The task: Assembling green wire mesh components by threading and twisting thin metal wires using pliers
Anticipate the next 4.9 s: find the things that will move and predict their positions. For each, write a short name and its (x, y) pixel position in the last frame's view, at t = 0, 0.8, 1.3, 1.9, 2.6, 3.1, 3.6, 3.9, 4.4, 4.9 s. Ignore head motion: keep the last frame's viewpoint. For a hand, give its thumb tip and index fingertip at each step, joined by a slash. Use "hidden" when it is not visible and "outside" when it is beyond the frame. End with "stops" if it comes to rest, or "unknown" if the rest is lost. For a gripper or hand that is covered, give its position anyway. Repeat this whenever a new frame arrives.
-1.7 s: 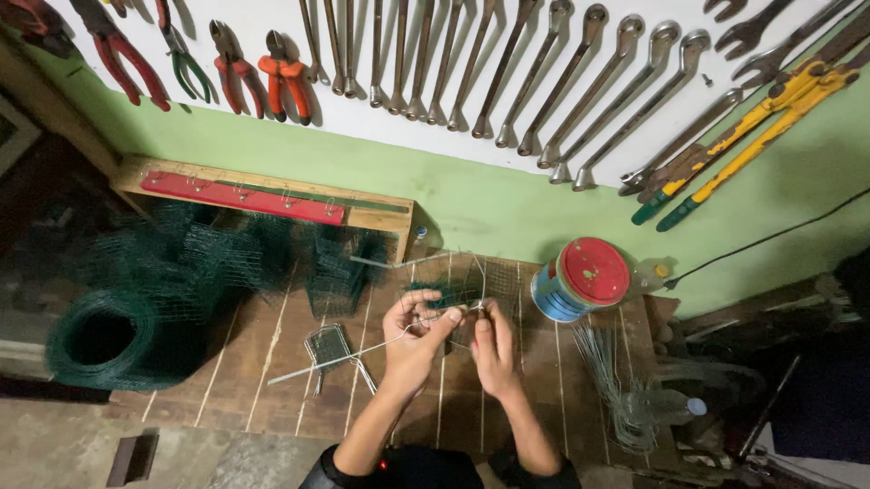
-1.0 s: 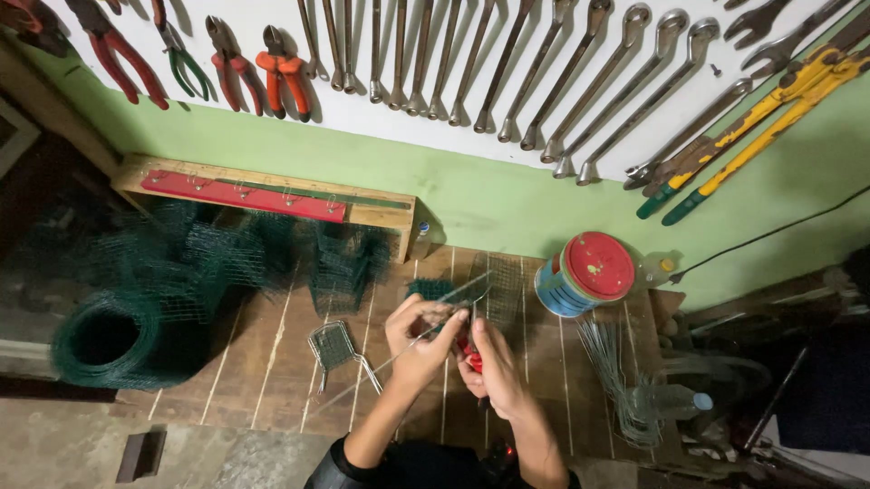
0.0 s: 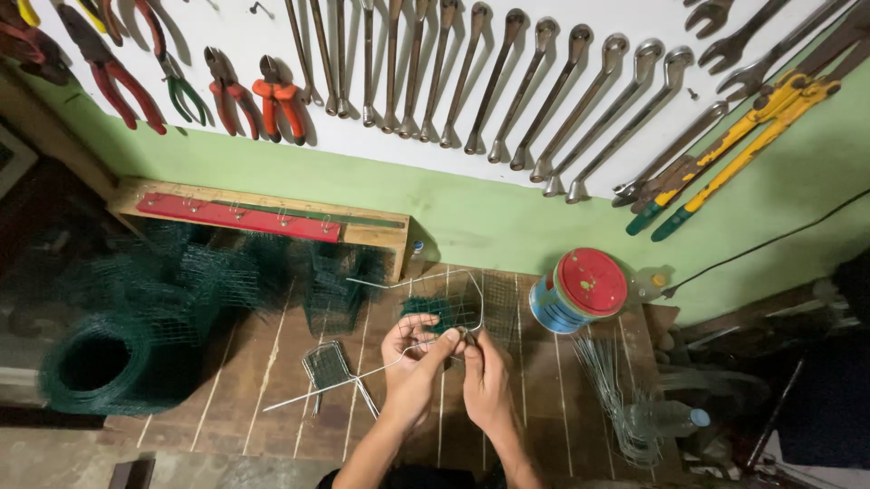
bent wire frame with green mesh: (443, 302) (442, 301) (445, 292) (456, 281) (444, 279) (443, 282) (453, 278) (458, 279) (468, 291) (483, 291)
small red-handled pliers: (470, 345) (469, 344) (499, 314) (508, 319) (477, 338) (476, 339) (501, 328) (504, 333) (518, 335) (538, 321)
left hand: (449, 335)/(437, 318) (450, 335)/(438, 319) (450, 324)/(441, 303) (451, 304)/(425, 279) (448, 312)/(440, 282) (450, 312)/(439, 282) (455, 315)/(439, 280) (456, 317)/(443, 282) (480, 319)/(471, 300) (496, 316)/(488, 300)
right hand: (470, 343)/(457, 339) (470, 341)/(468, 343) (486, 320)/(481, 311) (492, 294)/(484, 291) (470, 310)/(471, 301) (467, 312)/(472, 304) (470, 313)/(481, 302) (469, 316)/(480, 313) (492, 322)/(493, 318) (509, 314)/(510, 309)

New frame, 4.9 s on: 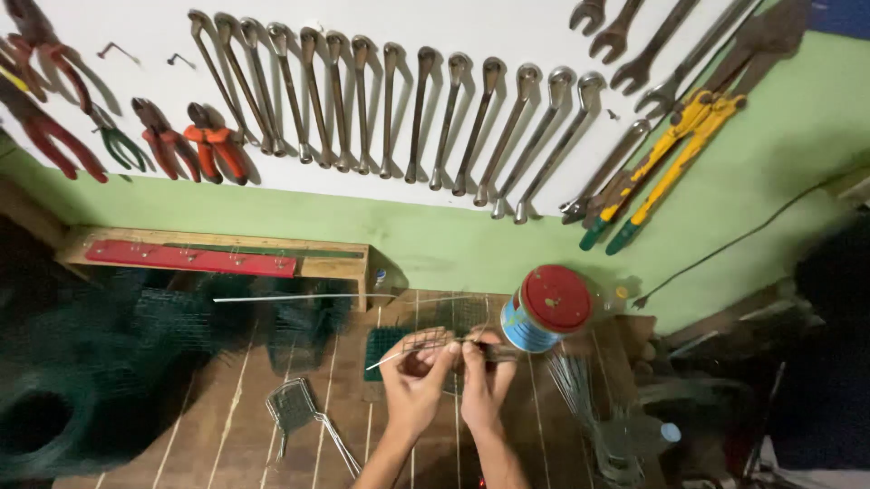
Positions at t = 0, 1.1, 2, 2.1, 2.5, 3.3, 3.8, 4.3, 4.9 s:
bent wire frame with green mesh: (438, 326) (450, 312) (452, 320) (454, 317) (454, 320) (450, 326) (457, 323) (463, 330) (446, 323)
small red-handled pliers: (495, 353) (477, 347) (496, 353) (499, 347) (515, 328) (492, 357) (514, 337) (529, 324) (495, 350)
left hand: (450, 352)/(441, 335) (464, 343)/(459, 326) (465, 352)/(465, 338) (468, 350)/(469, 336) (468, 349)/(468, 341) (468, 354)/(463, 342) (473, 358)/(471, 344) (477, 359)/(479, 353) (473, 357)/(464, 343)
right hand: (466, 347)/(467, 343) (480, 351)/(463, 339) (486, 349)/(489, 330) (488, 350)/(491, 324) (481, 352)/(488, 324) (483, 358)/(484, 338) (490, 363)/(494, 330) (494, 365)/(496, 326) (484, 356)/(486, 342)

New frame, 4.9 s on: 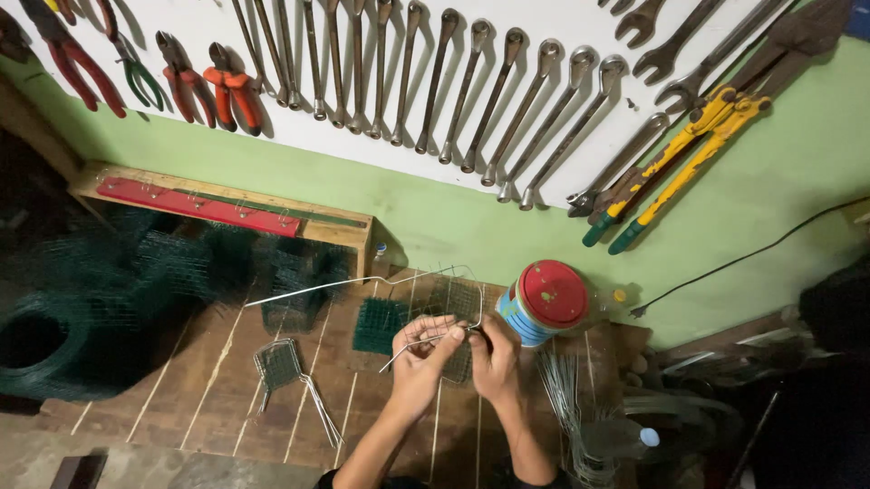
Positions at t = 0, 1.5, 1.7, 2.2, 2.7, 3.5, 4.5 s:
bent wire frame with green mesh: (435, 299) (452, 315) (455, 314) (457, 309) (450, 310) (430, 299) (428, 324)
small red-handled pliers: (480, 331) (500, 315) (495, 321) (485, 342) (497, 325) (473, 344) (473, 355)
left hand: (457, 335)/(450, 321) (455, 341)/(462, 337) (457, 342)/(465, 335) (462, 340)/(467, 332) (450, 338)/(455, 331) (449, 329)/(442, 320) (454, 351)/(439, 354)
right hand: (467, 335)/(472, 324) (473, 357)/(476, 328) (475, 356)/(477, 326) (476, 347)/(471, 343) (466, 347)/(471, 324) (469, 350)/(467, 336) (466, 354)/(469, 336)

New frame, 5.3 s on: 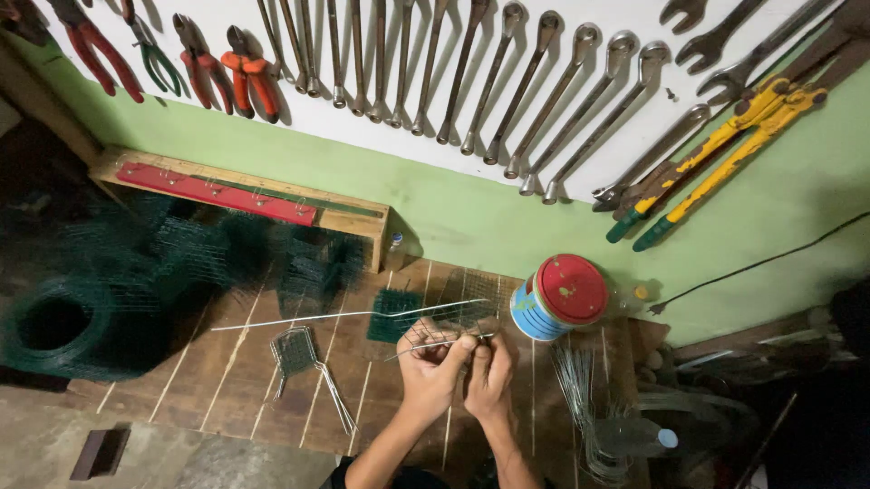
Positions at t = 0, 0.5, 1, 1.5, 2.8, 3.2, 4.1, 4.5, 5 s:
bent wire frame with green mesh: (443, 323) (416, 304) (409, 280) (443, 262) (430, 274) (421, 266) (429, 282) (430, 287) (427, 312)
small red-handled pliers: (484, 342) (466, 334) (450, 326) (487, 309) (459, 317) (462, 300) (435, 325) (433, 335) (429, 360)
left hand: (469, 339)/(451, 347) (434, 317)/(427, 323) (413, 308)/(401, 311) (420, 292)/(408, 271) (403, 307)/(395, 289) (403, 305)/(411, 288) (415, 313)/(415, 298) (414, 319)/(414, 306) (408, 325)/(413, 317)
right hand: (480, 345)/(478, 328) (451, 336)/(444, 324) (443, 328)/(439, 319) (464, 297)/(466, 310) (442, 304)/(437, 322) (451, 299)/(448, 288) (434, 325)/(422, 325) (439, 331)/(428, 327) (442, 327)/(424, 345)

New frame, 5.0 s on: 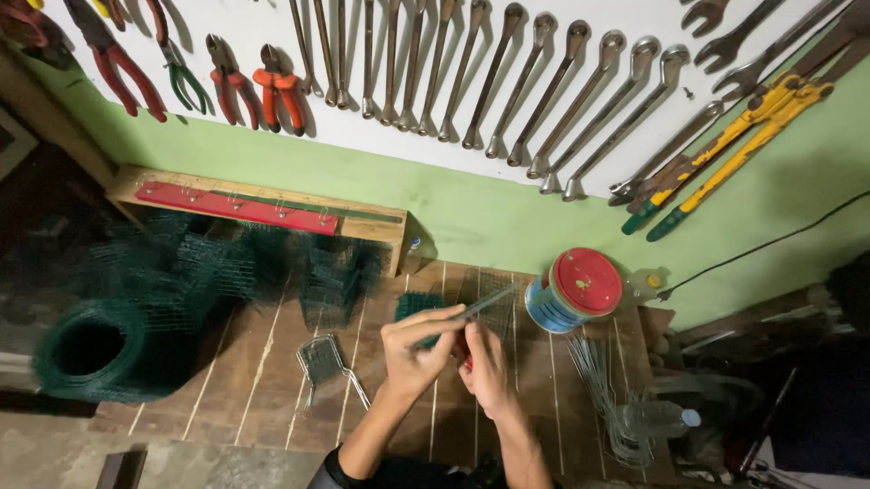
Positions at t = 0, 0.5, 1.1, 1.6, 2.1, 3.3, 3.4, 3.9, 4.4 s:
bent wire frame with green mesh: (465, 310) (464, 277) (473, 288) (471, 297) (472, 286) (487, 289) (487, 288) (477, 291) (468, 320)
small red-handled pliers: (468, 356) (468, 320) (498, 301) (481, 328) (485, 320) (498, 320) (498, 329) (514, 328) (521, 305)
left hand: (451, 323)/(456, 315) (449, 317)/(449, 299) (458, 321)/(464, 310) (464, 331)/(466, 320) (453, 317)/(458, 294) (468, 328)/(472, 311) (470, 327)/(473, 310) (455, 325)/(453, 307) (431, 349)/(440, 310)
right hand: (478, 323)/(461, 342) (470, 316)/(468, 301) (472, 327)/(483, 297) (472, 328)/(465, 321) (481, 325)/(490, 296) (477, 338)/(493, 313) (476, 334)/(491, 319) (494, 328)/(496, 322) (503, 303)/(497, 284)

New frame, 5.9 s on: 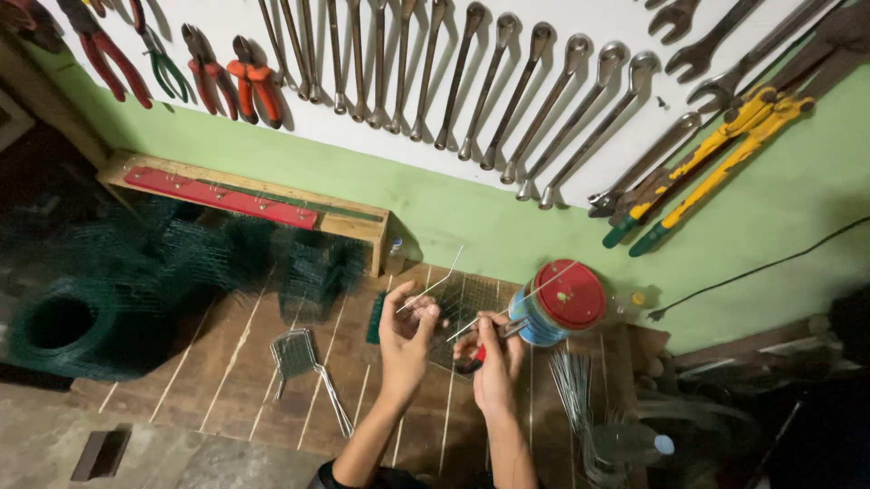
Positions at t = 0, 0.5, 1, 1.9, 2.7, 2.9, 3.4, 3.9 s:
bent wire frame with green mesh: (451, 315) (448, 318) (448, 318) (441, 315) (416, 290) (412, 281) (414, 269) (408, 275)
small red-handled pliers: (495, 341) (494, 347) (496, 339) (497, 327) (477, 329) (466, 329) (458, 332) (466, 329)
left hand: (433, 313)/(417, 289) (417, 307)/(418, 310) (413, 304)/(417, 309) (402, 298)/(403, 303) (422, 321)/(419, 283) (417, 315)/(408, 270) (422, 304)/(415, 290) (421, 306)/(409, 293)
right hand: (488, 323)/(483, 318) (493, 322)/(486, 317) (492, 317)/(486, 314) (483, 312)/(473, 313) (462, 313)/(455, 312) (460, 308)/(450, 311) (451, 310)/(439, 307) (447, 317)/(438, 306)

